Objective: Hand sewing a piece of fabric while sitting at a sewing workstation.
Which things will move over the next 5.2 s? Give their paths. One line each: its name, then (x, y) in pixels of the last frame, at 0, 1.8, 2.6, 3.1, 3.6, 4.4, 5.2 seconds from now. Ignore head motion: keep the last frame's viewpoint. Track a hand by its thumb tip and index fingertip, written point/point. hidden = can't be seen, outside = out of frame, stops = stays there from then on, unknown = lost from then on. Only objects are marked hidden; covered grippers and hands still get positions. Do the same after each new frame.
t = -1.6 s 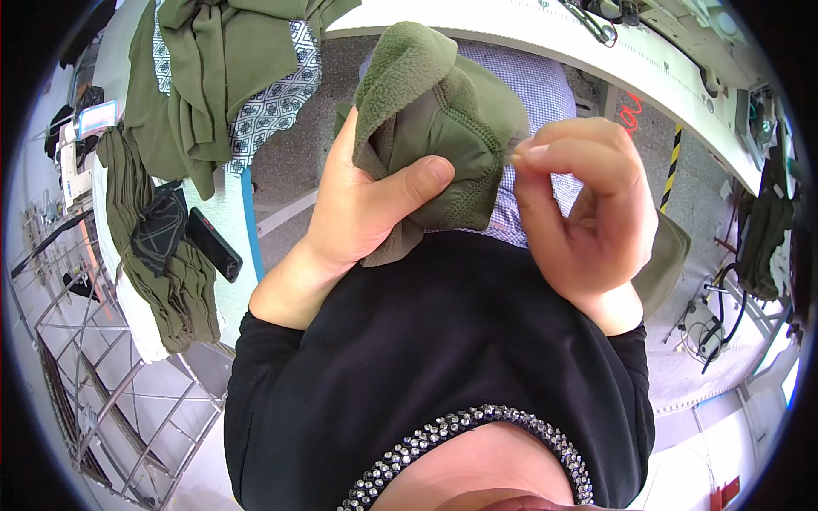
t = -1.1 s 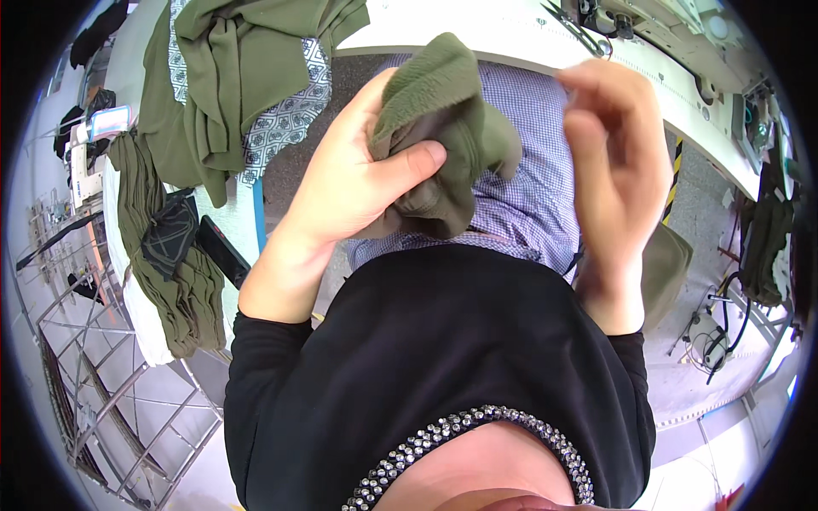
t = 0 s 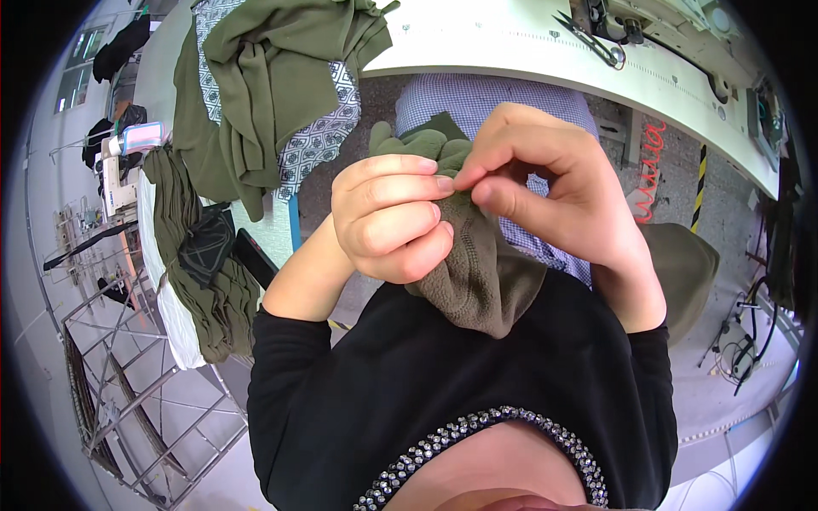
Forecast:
sewing needle with thread: (460, 189) hidden (475, 228) stops
left hand: (446, 218)/(440, 230) (443, 232)/(439, 247) (451, 249)/(448, 254) unknown
right hand: (491, 188)/(481, 188) (755, 120)/(744, 115) (502, 246)/(500, 235) (498, 241)/(498, 230) (498, 245)/(494, 235) (502, 242)/(494, 234) (496, 236)/(495, 231)

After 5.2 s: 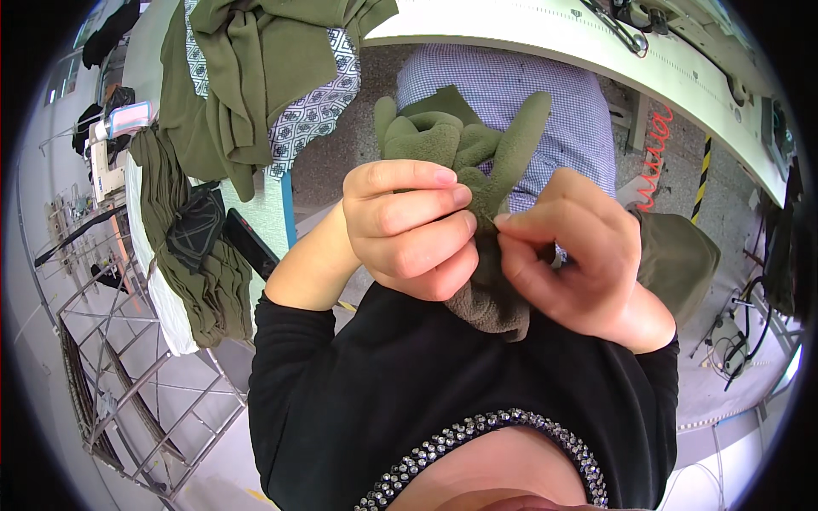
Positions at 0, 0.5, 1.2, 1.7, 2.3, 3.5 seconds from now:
olive green fleece glove: (478, 202) (493, 147) (475, 145) (476, 131) hidden (469, 123)
sewing needle with thread: (491, 220) (519, 269) hidden hidden (526, 165) (525, 162)
left hand: (465, 234)/(464, 238) (461, 177)/(473, 131) (484, 181)/(499, 115) (494, 155)/(495, 85) unknown
right hand: (518, 226)/(519, 222) (543, 233)/(542, 229) (537, 86)/(531, 85) (595, 106)/(599, 97) (528, 193)/(531, 178) (532, 186)/(533, 173)

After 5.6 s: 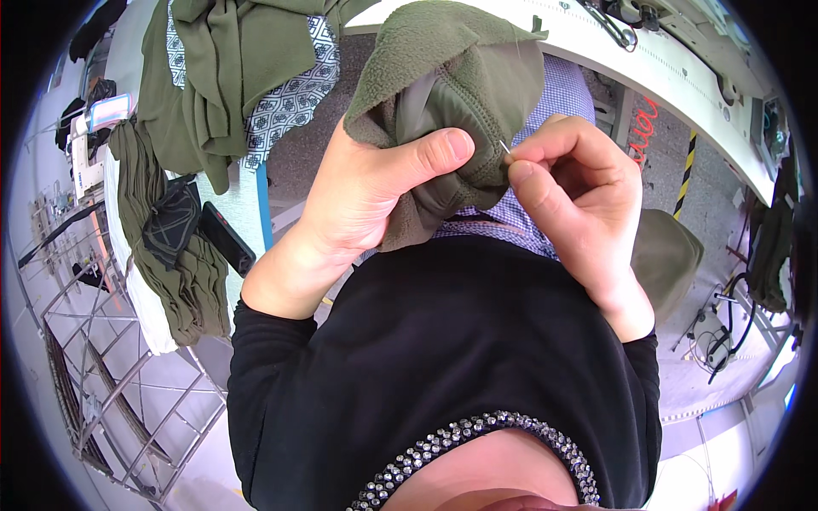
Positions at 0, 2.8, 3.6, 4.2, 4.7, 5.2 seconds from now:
olive green fleece glove: hidden hidden hidden (445, 106) (442, 105) (487, 112)
right hand: (513, 170)/(518, 160) (523, 174)/(518, 165) (527, 174)/(523, 165) (531, 167)/(525, 156) (542, 164)/(537, 154) (753, 122)/(748, 100)

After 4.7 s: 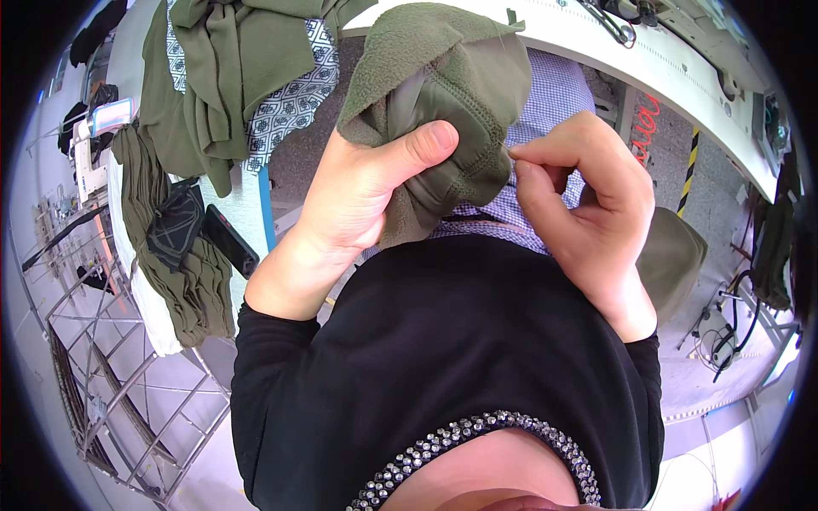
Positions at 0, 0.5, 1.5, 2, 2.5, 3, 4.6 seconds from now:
olive green fleece glove: (437, 106) (482, 112) (502, 124) (509, 133) (505, 131) (502, 128) (486, 109)
left hand: (472, 133)/(446, 50) (486, 120)/(487, 62) (530, 147)/(528, 95) (523, 183)/(534, 117) (512, 178)/(528, 119) (521, 163)/(529, 107) (530, 165)/(508, 69)
right hand: (539, 163)/(533, 153) (753, 116)/(748, 93) (572, 26)/(564, 24) (566, 26)/(565, 23) (570, 26)/(566, 22) (573, 26)/(570, 21) (538, 180)/(533, 166)

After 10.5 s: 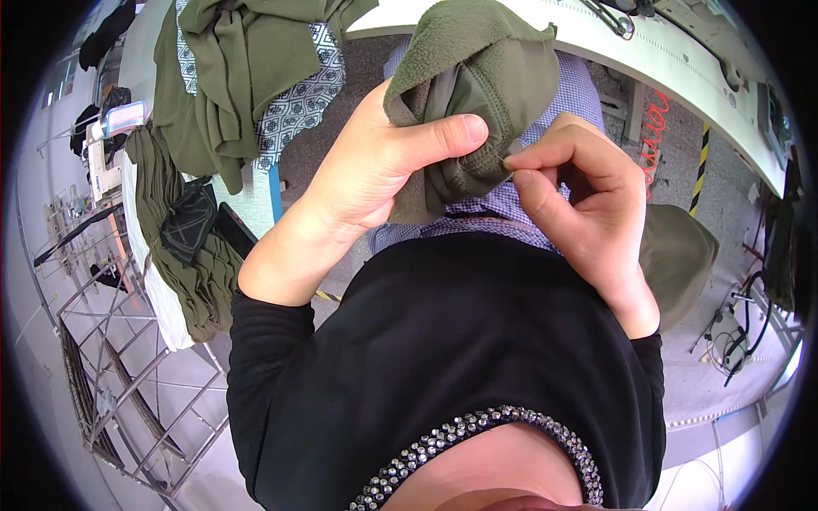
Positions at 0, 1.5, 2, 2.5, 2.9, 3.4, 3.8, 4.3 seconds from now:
olive green fleece glove: hidden hidden hidden hidden (476, 107) (481, 111) (482, 119) (493, 124)

